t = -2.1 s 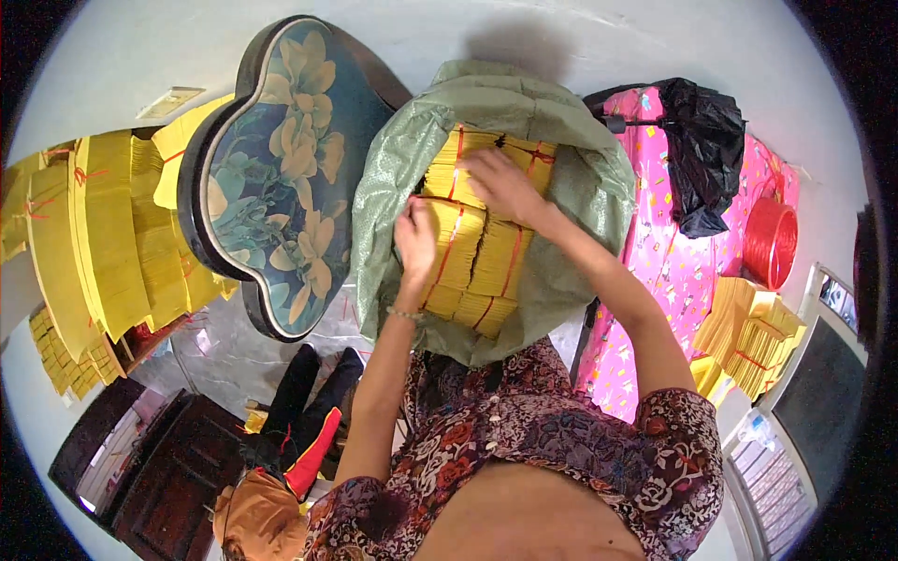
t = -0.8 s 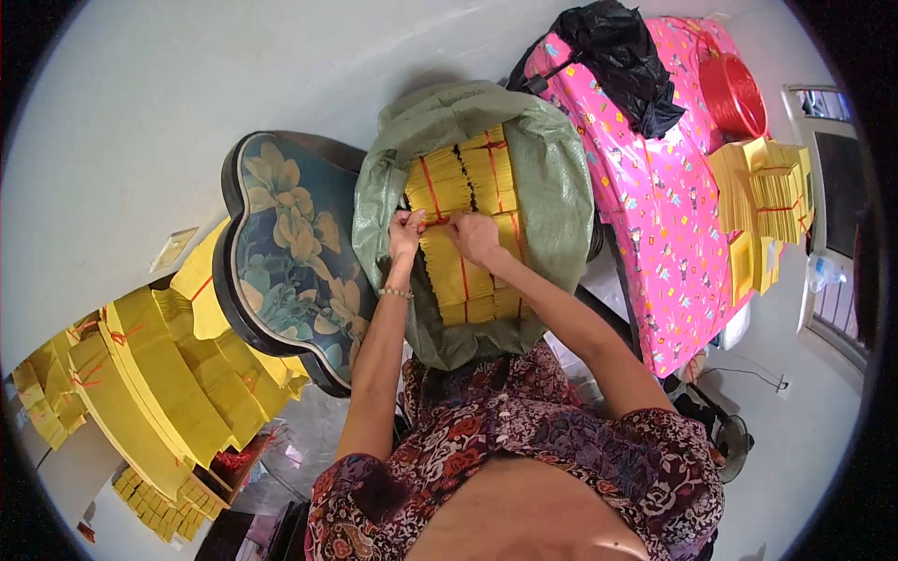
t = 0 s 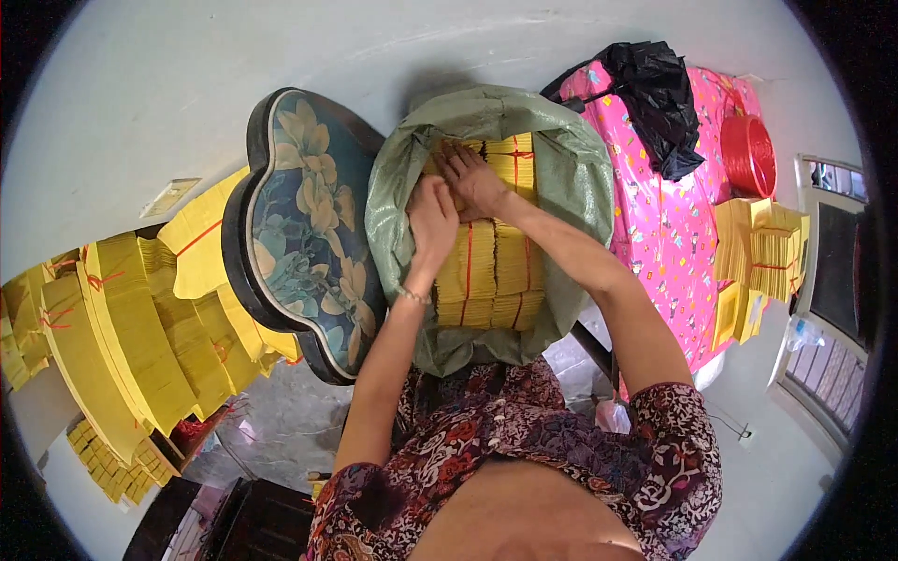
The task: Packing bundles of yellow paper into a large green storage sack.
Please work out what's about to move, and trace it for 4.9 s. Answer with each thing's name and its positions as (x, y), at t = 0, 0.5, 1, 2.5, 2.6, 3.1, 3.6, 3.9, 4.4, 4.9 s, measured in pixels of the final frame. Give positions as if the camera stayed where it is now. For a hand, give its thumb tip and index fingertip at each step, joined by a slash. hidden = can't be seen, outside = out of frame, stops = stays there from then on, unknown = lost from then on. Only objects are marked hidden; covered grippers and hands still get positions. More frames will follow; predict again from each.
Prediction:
large green woven sack: (490, 230) (490, 230) (490, 230) (490, 230) (490, 230) (490, 230) (490, 230) (490, 230) (489, 226) (505, 219)
left hand: (446, 185)/(440, 183) (461, 228)/(456, 220) (471, 229)/(459, 227) (495, 261)/(477, 221) (495, 255)/(477, 220) (490, 246)/(464, 212) (450, 209)/(422, 191) (443, 218)/(419, 197) (416, 234)/(367, 222) (403, 220)/(399, 201)
right hand: (456, 212)/(438, 156) (460, 208)/(431, 154) (456, 207)/(429, 153) (453, 213)/(427, 162) (451, 213)/(426, 162) (452, 213)/(433, 165) (450, 209)/(447, 180) (467, 204)/(464, 178) (569, 204)/(583, 198) (602, 155)/(589, 178)

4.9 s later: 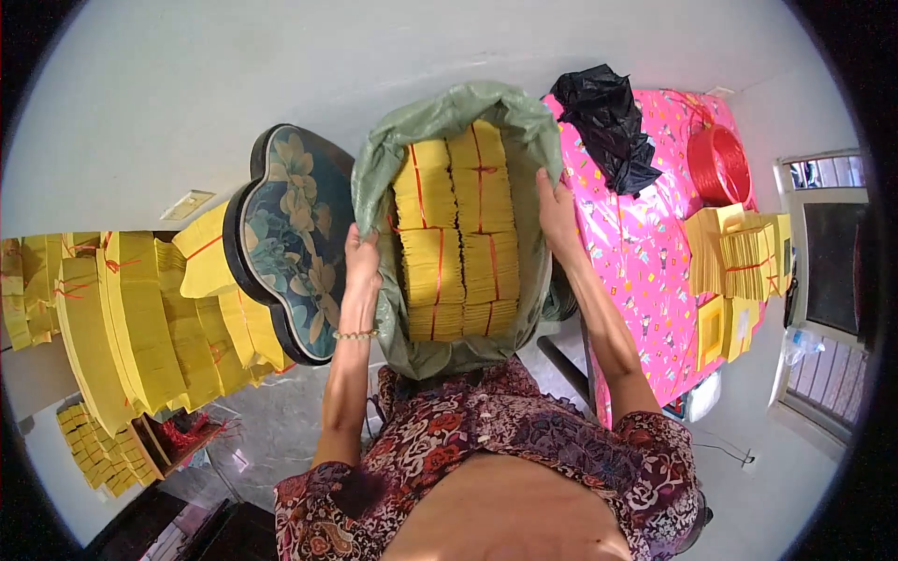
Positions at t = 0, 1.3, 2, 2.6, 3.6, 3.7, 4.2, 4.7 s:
left hand: (372, 231)/(370, 215) (401, 277)/(344, 250) (399, 312)/(393, 299) (372, 319)/(371, 306) (363, 233)/(379, 230) (352, 212)/(369, 210) (352, 178)/(373, 178) (422, 195)/(417, 173)
right hand: (542, 168)/(533, 190) (448, 212)/(450, 177) (412, 263)/(404, 234) (445, 271)/(437, 247) (532, 182)/(513, 190) (527, 168)/(507, 173) (566, 143)/(557, 134) (414, 200)/(409, 182)

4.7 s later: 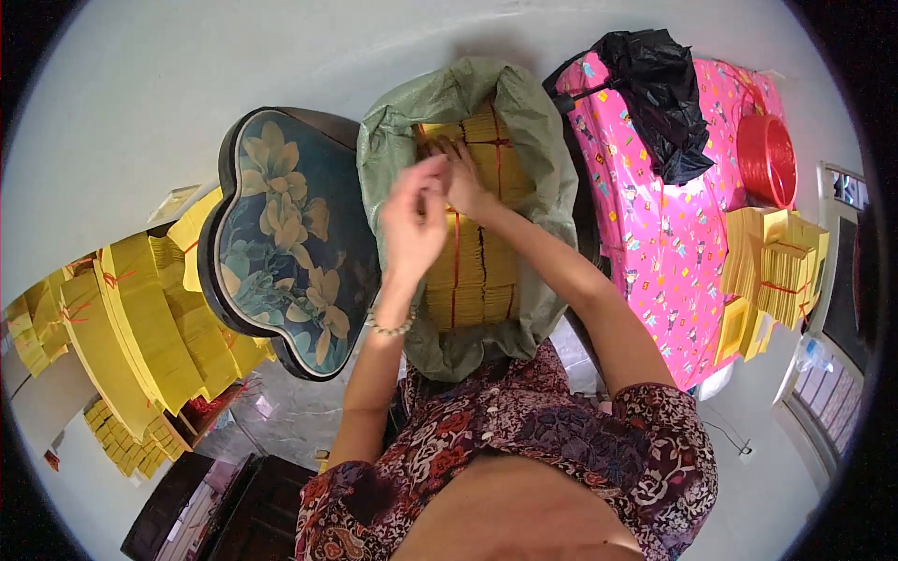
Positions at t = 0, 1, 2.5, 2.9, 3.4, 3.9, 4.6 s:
yellow paper bundle tied with red string: (441, 161) (446, 165) (387, 161) stops
yellow paper bundle tied with red string: (787, 283) (787, 283) (787, 283) (790, 259) (814, 283) (497, 309) (409, 194)
left hand: (442, 190)/(436, 161) (440, 170)/(416, 150) (767, 218)/(748, 183) (797, 240)/(765, 220) (803, 259)/(784, 225) (385, 279)/(452, 235) (377, 208)/(407, 211)
right hand: (432, 175)/(427, 153) (466, 186)/(466, 155) (767, 312)/(762, 304) (802, 278)/(794, 274) (816, 323)/(820, 314) (550, 340)/(586, 265) (417, 256)/(369, 138)

